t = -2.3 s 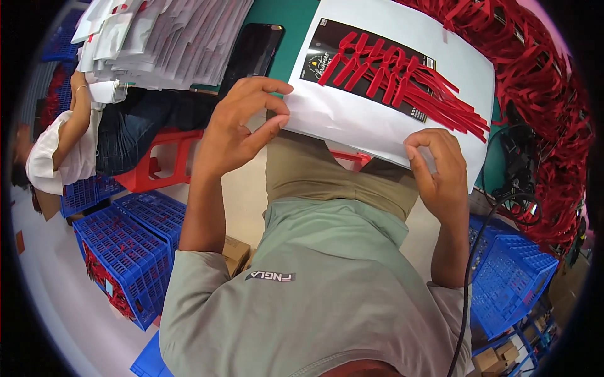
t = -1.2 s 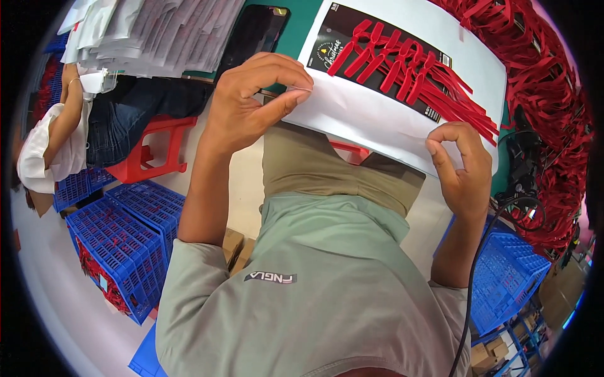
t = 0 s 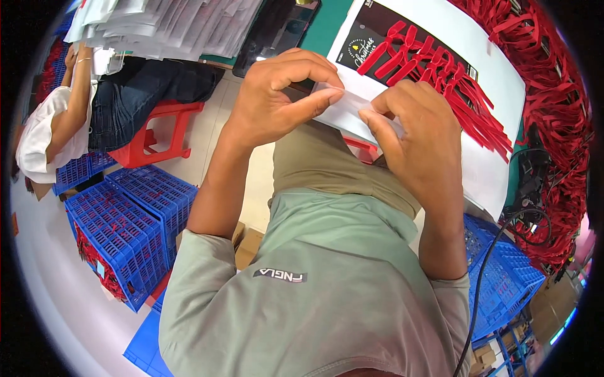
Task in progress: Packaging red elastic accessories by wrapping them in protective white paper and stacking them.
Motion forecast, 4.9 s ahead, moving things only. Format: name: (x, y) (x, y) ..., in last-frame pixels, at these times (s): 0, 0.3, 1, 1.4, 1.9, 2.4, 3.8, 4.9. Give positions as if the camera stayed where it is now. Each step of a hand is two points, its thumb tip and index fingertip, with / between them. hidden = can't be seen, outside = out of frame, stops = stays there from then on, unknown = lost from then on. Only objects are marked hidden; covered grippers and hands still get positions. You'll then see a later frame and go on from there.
white tissue paper sheet: (427, 74) (433, 72) (442, 95) (459, 93) (450, 84) (451, 101) (449, 102) (436, 94)
left hand: (336, 95)/(334, 87) (337, 84)/(337, 80) (333, 52)/(329, 54) (326, 34)/(322, 34) (326, 48)/(326, 41) (312, 60)/(316, 48) (295, 86)/(309, 71) (325, 68)/(327, 59)
right hand: (370, 118)/(384, 115) (380, 111)/(394, 107) (505, 160)/(509, 156) (512, 160)/(513, 157) (513, 161)/(517, 148) (490, 192)/(497, 175) (484, 194)/(491, 182) (499, 184)/(498, 180)

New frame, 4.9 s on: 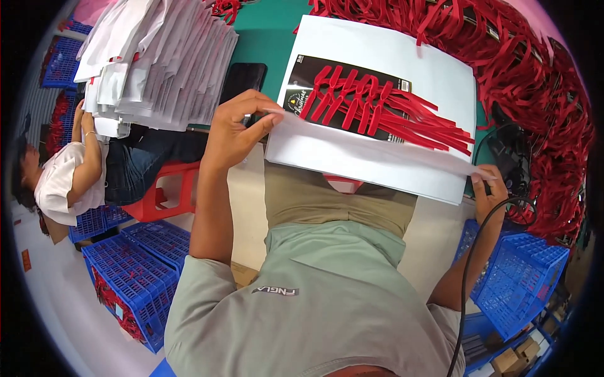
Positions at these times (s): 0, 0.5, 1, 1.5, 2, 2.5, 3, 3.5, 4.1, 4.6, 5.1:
white tissue paper sheet: (377, 113) (384, 106) (383, 101) (385, 99) (382, 96) (375, 96) (373, 98) (381, 92) (383, 90) (386, 91) (379, 87)
left hand: (277, 119)/(277, 112) (289, 92)/(282, 97) (295, 85)/(281, 95) (296, 87)/(282, 95) (296, 88)/(283, 95) (284, 134)/(285, 124) (284, 121)/(279, 116) (294, 86)/(285, 89) (296, 85)/(287, 90) (297, 80)/(284, 87) (280, 50)/(275, 54)
right hand: (474, 175)/(475, 173) (476, 163)/(481, 170) (475, 154)/(479, 166) (477, 145)/(489, 136) (371, 105)/(376, 78) (379, 124)/(383, 85) (370, 119)/(369, 103) (372, 86)/(376, 82) (344, 123)/(346, 82) (335, 130)/(341, 85) (338, 125)/(341, 83)

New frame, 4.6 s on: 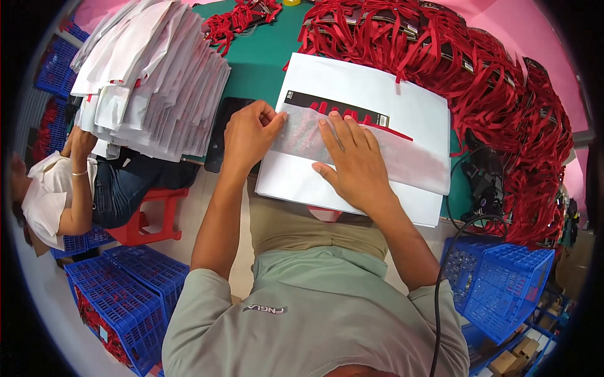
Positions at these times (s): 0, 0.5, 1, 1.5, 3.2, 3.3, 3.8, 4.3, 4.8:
white tissue paper sheet: (366, 127) (360, 124) (366, 128) (370, 129) (368, 133) (367, 133) (371, 133) (378, 135) (378, 142)
left hand: (283, 116)/(271, 122) (269, 87)/(264, 90) (301, 67)/(303, 57) (297, 72)/(297, 63) (290, 115)/(296, 105) (290, 116)/(296, 107) (288, 123)/(292, 118) stops
right hand: (319, 164)/(325, 122) (322, 160)/(326, 120) (320, 161)/(325, 123) (318, 161)/(323, 123) (319, 160)/(323, 123) (319, 160)/(323, 123) (356, 151)/(360, 117) (439, 113)/(439, 104) (448, 121)/(450, 118)

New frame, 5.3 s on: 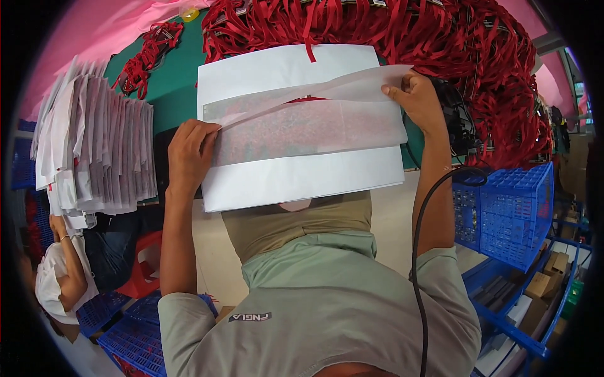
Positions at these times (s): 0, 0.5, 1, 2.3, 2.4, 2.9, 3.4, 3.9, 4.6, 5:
white tissue paper sheet: (308, 121) (304, 121) (301, 121) (290, 122) stops
left hand: (213, 133)/(214, 127) (215, 131)/(217, 126) (216, 136)/(218, 128) (210, 153)/(204, 128) (228, 148)/(221, 116) (262, 166)/(244, 128) (257, 179)/(238, 142) (196, 194)/(178, 166) (69, 149)/(75, 147) (74, 138)/(79, 139)
right hand: (384, 84)/(387, 79) (388, 92)/(391, 83) (411, 122)/(404, 113) (271, 168)/(253, 135) (272, 169)/(254, 136) (296, 153)/(290, 109) (315, 166)/(315, 119) (328, 161)/(328, 118) (333, 142)/(337, 101) (340, 143)/(341, 102)

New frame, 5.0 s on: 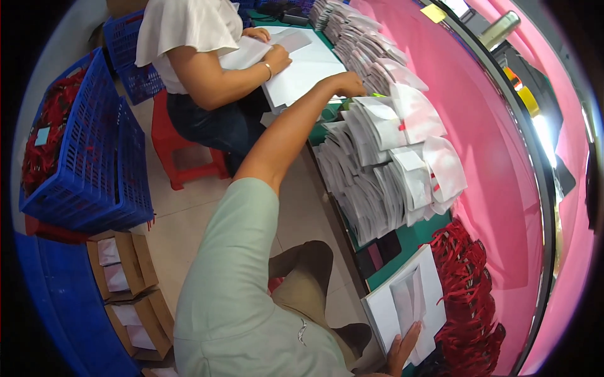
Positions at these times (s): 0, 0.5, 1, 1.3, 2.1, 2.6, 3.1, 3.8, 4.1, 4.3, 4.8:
small piece of clear tape: hidden hidden hidden (364, 99) (344, 97) (357, 178) (410, 276) (399, 276) (395, 274) stops
left hand: (368, 95)/(360, 96) (371, 102)/(367, 102) (370, 94)/(367, 99) (366, 92)/(362, 96) (348, 98)/(340, 97) (352, 169)/(358, 169) (413, 272)/(413, 271) (406, 277)/(404, 267) (399, 274)/(398, 265) (395, 274)/(393, 267) (389, 276)/(385, 267)

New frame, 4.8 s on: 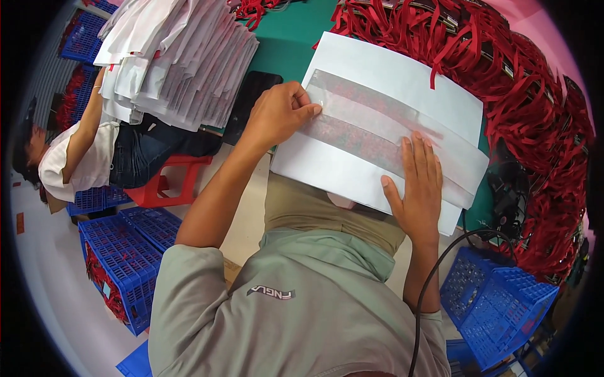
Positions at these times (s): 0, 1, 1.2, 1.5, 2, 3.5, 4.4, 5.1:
white tissue paper sheet: (394, 134) (394, 134) (394, 134) (394, 134) (403, 140) (397, 141) (407, 141) (360, 113)
left hand: (316, 112)/(299, 108) (360, 166)/(372, 105) (396, 186)/(415, 135) unknown

